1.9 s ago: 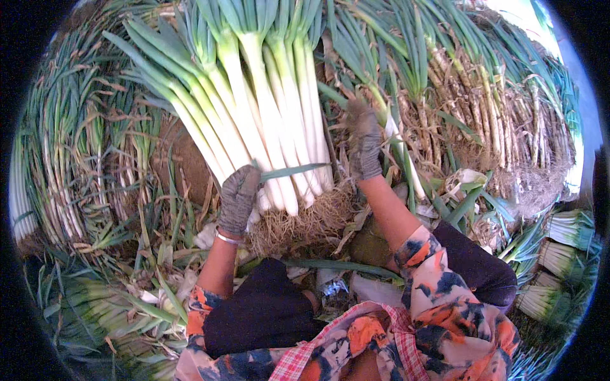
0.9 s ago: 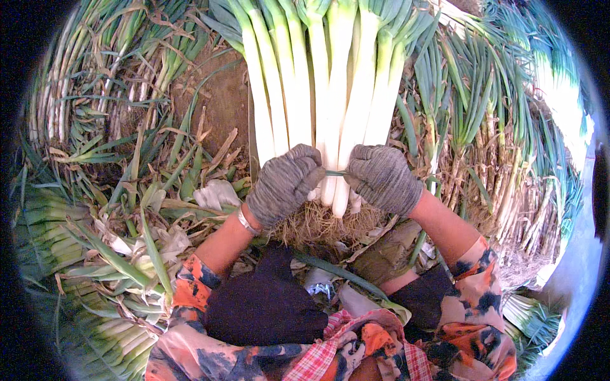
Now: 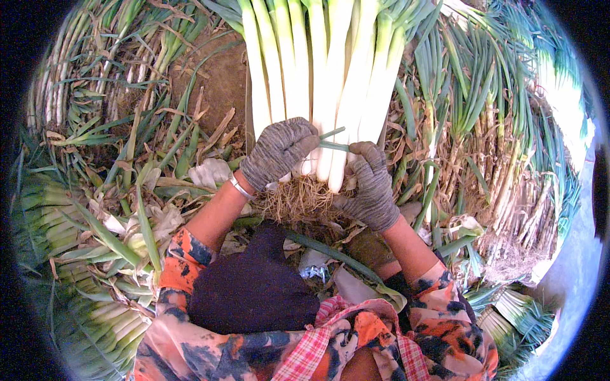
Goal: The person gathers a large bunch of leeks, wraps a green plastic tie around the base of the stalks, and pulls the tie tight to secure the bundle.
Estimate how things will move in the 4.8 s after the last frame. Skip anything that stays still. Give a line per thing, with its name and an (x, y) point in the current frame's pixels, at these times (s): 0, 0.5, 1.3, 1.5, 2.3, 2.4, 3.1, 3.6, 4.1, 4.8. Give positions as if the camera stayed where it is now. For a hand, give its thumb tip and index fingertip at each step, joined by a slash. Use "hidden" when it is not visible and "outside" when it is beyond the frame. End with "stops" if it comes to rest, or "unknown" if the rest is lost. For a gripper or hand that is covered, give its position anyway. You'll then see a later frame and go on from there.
green plastic tie: (328, 144) (330, 144) (328, 143) (328, 145) (331, 145) (331, 145) (326, 145) (337, 154) (340, 161) (348, 162)
left hand: (313, 145)/(315, 138) (315, 142)/(316, 138) (312, 141)/(314, 134) (313, 143)/(314, 138) (318, 145)/(322, 141) (317, 146)/(321, 141) (315, 148)/(319, 142) (327, 159)/(328, 154) (333, 171)/(336, 164) (335, 177)/(337, 173)
right hand: (339, 193)/(350, 158) (371, 123)/(381, 114) (348, 69)/(361, 56) (334, 97)/(336, 83) (299, 34)/(307, 5) (298, 36)/(306, 6) (336, 146)/(333, 137) (354, 146)/(343, 152) (346, 148)/(340, 155) (343, 145)/(346, 156)

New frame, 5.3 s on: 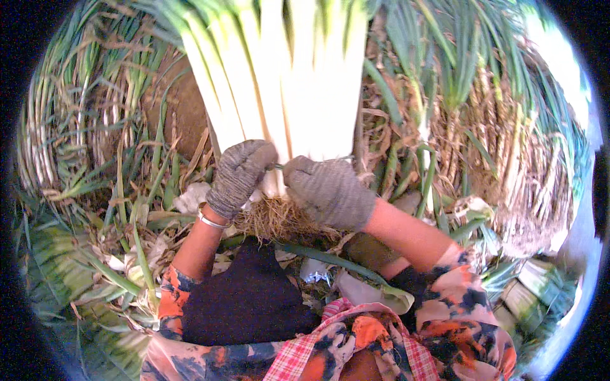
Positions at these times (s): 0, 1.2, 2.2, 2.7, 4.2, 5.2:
large bunch of peeled leeks: (281, 76) (275, 80) (270, 63) (279, 54) (250, 68) (262, 72)
green plastic tie: (278, 167) (276, 166) (260, 155) (258, 152) (261, 156) (283, 158)
left hand: (267, 163)/(272, 153) (240, 162)/(243, 152) (234, 147)/(231, 148) (238, 143)/(238, 145) (254, 142)/(262, 150) (278, 143)/(283, 149)
right hand: (301, 192)/(301, 181) (373, 105)/(340, 84) (317, 112)/(340, 107) (282, 139)/(318, 110) (262, 158)/(273, 164) (304, 144)/(309, 155)

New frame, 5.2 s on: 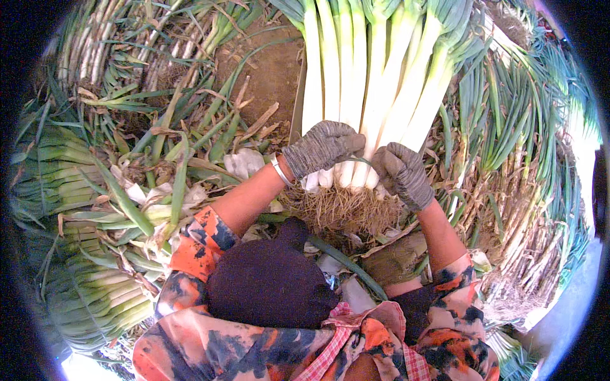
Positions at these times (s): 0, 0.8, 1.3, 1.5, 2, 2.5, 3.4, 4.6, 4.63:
large bunch of peeled leeks: (372, 81) (402, 96) (397, 86) (395, 87) (397, 80) (407, 80) (393, 71) (391, 84) (392, 81)
green plastic tie: (358, 159) (392, 170) (386, 158) (392, 162) (382, 158) (383, 157) (375, 156) (370, 164) (371, 162)
left hand: (360, 145)/(359, 151) (381, 115)/(338, 86) (359, 185)/(347, 156) (372, 184)/(358, 151) (319, 111)/(327, 100) (344, 70)/(337, 44) (328, 121)/(312, 107) (364, 139)/(361, 153) (365, 138)/(361, 152)
right hand: (384, 155)/(379, 166) (430, 164)/(420, 174) (435, 157)/(424, 167) (432, 157)/(423, 171) (428, 155)/(420, 169) (430, 154)/(422, 165) (408, 148)/(406, 161) (383, 168)/(383, 175) (383, 166)/(383, 174)

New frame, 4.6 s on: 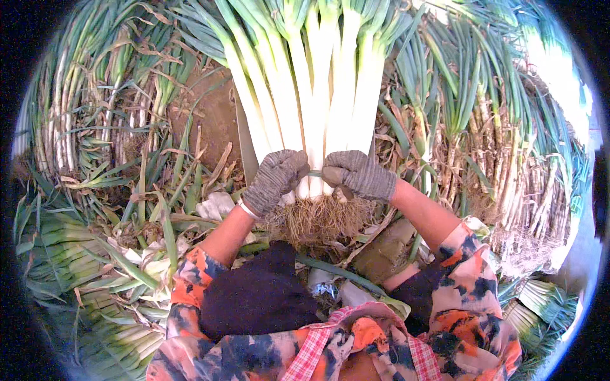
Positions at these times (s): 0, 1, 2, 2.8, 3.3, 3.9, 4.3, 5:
large bunch of peeled leeks: (309, 90) (306, 90) (301, 96) (295, 90) (297, 87) (283, 90) (290, 88) (302, 92)
green plastic tie: (315, 173) (320, 170) (307, 173) (300, 171) (305, 166) (297, 167) (309, 169) (318, 172)
left hand: (302, 153)/(305, 167) (300, 163)/(302, 153) (276, 160)/(279, 156) (275, 161)/(270, 165) (289, 165)/(288, 156) (286, 151)/(292, 160) (304, 166)/(309, 166) (308, 176)/(309, 163)
right hand: (325, 174)/(331, 180) (332, 63)/(353, 48) (389, 126)/(365, 107) (355, 119)/(348, 115) (327, 126)/(357, 98) (304, 171)/(304, 167) (316, 176)/(313, 169) (333, 184)/(327, 176)

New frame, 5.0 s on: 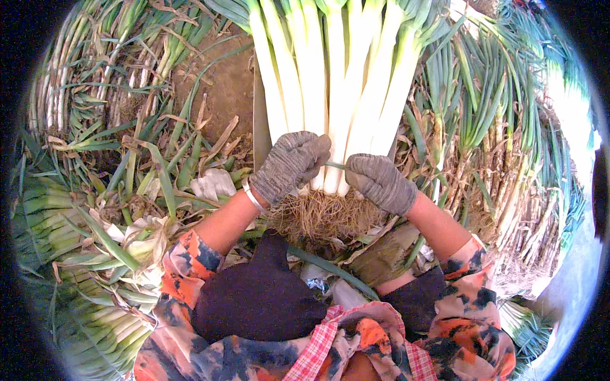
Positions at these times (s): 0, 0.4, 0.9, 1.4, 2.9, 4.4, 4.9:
large bunch of peeled leeks: (334, 74) (335, 73) (341, 74) (345, 58) (335, 62) (337, 69) (337, 72)
left hand: (324, 167)/(326, 153) (336, 150)/(343, 158) (351, 134)/(336, 151) (351, 161)/(349, 155) (332, 144)/(334, 158) (337, 129)/(330, 145) (339, 129)/(333, 144)
right hand: (351, 181)/(345, 171) (353, 174)/(348, 172) (335, 199)/(334, 192) (275, 166)/(279, 142) (355, 142)/(360, 144) (364, 165)/(368, 151) (357, 157)/(359, 150)

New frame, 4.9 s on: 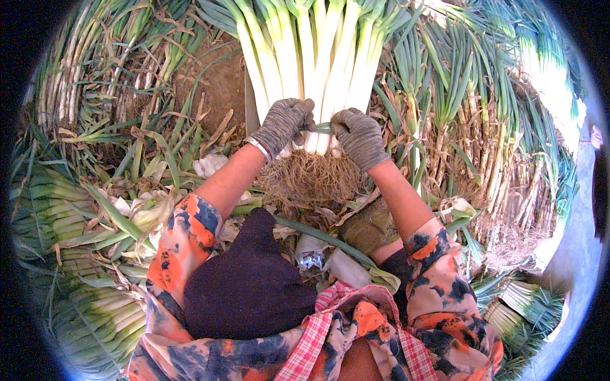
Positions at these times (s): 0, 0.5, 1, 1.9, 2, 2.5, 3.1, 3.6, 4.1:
green plastic tie: (323, 129) (325, 132) (322, 130) (318, 133) (319, 134) (319, 126) (308, 128) (310, 130) (311, 136)
left hand: (315, 102)/(312, 116) (312, 100)/(312, 115) (314, 105)/(313, 117) (309, 117)/(312, 127) (307, 125)/(308, 127) (312, 133)/(308, 123) (307, 137)/(302, 112) (309, 135)/(296, 111) (305, 136)/(303, 115)
right hand: (334, 127)/(336, 121) (340, 146)/(335, 133) (333, 140)/(339, 130) (335, 138)/(330, 144) (333, 138)/(329, 144) (323, 122)/(323, 111) (317, 130)/(318, 125) (321, 131)/(320, 120) (319, 133)/(314, 134)

